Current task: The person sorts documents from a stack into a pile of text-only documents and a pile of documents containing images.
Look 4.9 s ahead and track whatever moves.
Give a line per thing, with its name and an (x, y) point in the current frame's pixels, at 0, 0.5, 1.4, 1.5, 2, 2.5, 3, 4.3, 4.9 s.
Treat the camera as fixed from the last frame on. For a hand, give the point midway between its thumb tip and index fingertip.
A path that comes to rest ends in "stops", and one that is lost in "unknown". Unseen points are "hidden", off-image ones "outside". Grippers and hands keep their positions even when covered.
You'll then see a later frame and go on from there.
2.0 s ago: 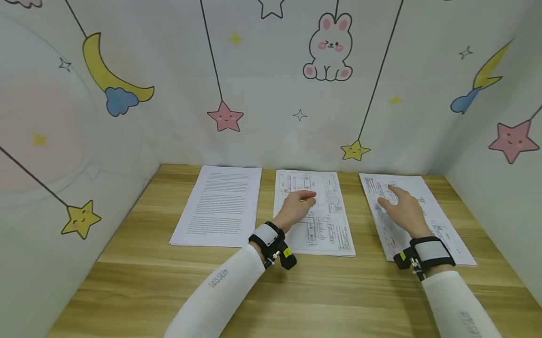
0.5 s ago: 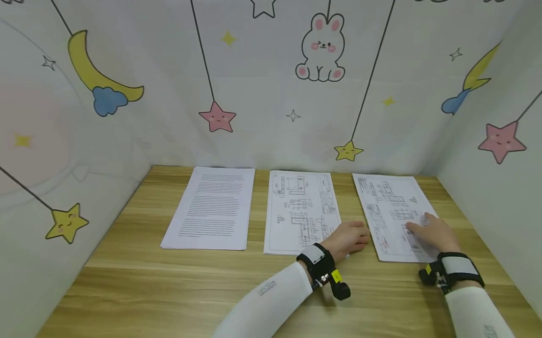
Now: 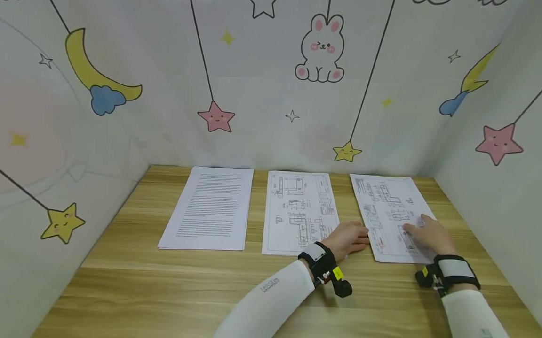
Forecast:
technical drawing sheet: (396, 215) (396, 216) (391, 212) (388, 209) (368, 190) (333, 185) (312, 194) (302, 210) (302, 211)
left hand: (359, 226) (364, 225) (353, 225) (350, 224) (330, 208) (298, 202) (276, 209) (266, 224) (275, 206)
right hand: (409, 221) (410, 220) (406, 215) (406, 213) (391, 200) (358, 191) (335, 198) (325, 219) (335, 211)

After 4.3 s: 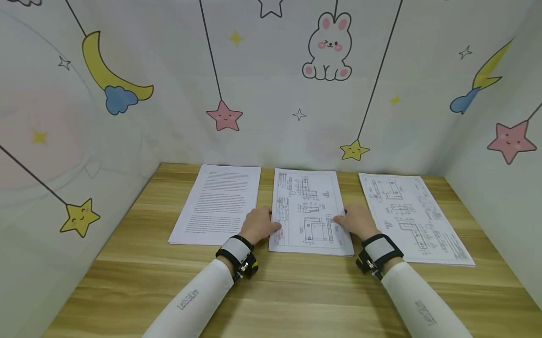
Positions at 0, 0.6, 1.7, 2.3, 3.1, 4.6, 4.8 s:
technical drawing sheet: (410, 216) (410, 216) (410, 216) (410, 216) (410, 216) (399, 213) (398, 213)
left hand: (273, 222) (282, 204) (340, 209) (358, 223) (367, 227) stops
right hand: (331, 217) (342, 209) (399, 211) (413, 218) stops

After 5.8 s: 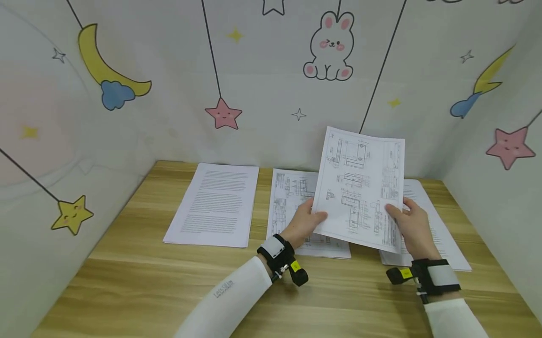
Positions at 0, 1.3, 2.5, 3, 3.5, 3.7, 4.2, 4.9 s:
technical drawing sheet: (360, 188) (309, 204) (307, 211) stops
left hand: (321, 205) (277, 216) (267, 215) (282, 202) (308, 201) (318, 204) (344, 217) (365, 229)
right hand: (385, 199) (332, 209) (330, 223) (343, 211) (362, 207) (371, 206) (392, 210) (415, 220)

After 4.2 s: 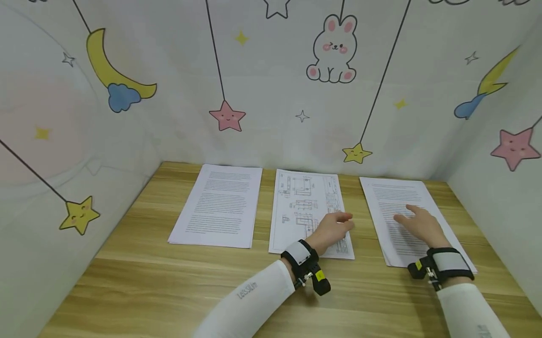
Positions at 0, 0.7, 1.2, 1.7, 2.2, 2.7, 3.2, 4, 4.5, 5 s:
text-only sheet: (410, 221) (410, 221) (410, 221) (404, 220) (396, 218) (390, 215) (360, 191) (306, 177) (274, 182) (246, 192)
left hand: (348, 219) (369, 230) (367, 230) (371, 228) (369, 229) (358, 227) (326, 209) (269, 199) (236, 199) (208, 205)
right hand: (396, 212) (419, 222) (419, 226) (418, 226) (405, 227) (403, 219) (390, 205) (331, 197) (297, 201) (269, 206)

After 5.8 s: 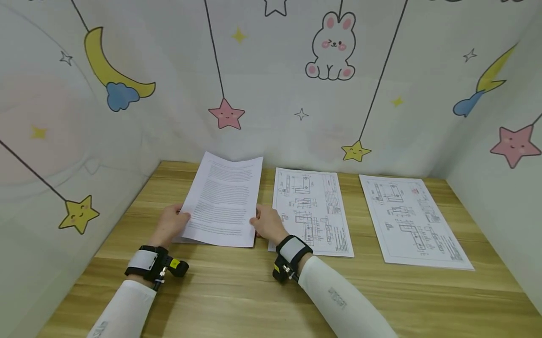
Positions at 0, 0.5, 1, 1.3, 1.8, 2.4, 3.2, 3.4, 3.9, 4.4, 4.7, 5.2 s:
left hand: (184, 209) (181, 211) (180, 215) (187, 208) (215, 197) (261, 190) (321, 208) (334, 214) (359, 225) (366, 229) stops
right hand: (247, 215) (245, 217) (248, 222) (246, 217) (273, 202) (326, 195) (382, 203) (396, 210) (418, 221) (422, 225) stops

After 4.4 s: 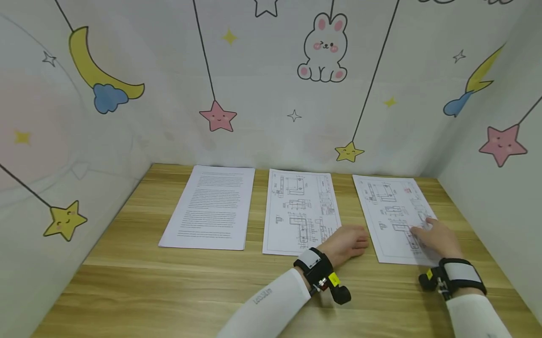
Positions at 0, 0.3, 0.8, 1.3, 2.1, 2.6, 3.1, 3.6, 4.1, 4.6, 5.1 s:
technical drawing sheet with red stamp: (399, 217) (399, 217) (398, 217) (396, 217) (388, 214) (378, 207) (358, 202) (324, 203) (304, 208) stops
left hand: (360, 230) (363, 230) (364, 231) (364, 231) (354, 227) (345, 219) (322, 207) (289, 198) (273, 208) (272, 213) (265, 213)
right hand: (414, 224) (416, 224) (417, 225) (414, 226) (405, 225) (406, 214) (385, 204) (351, 203) (329, 210) (325, 213) (327, 219)

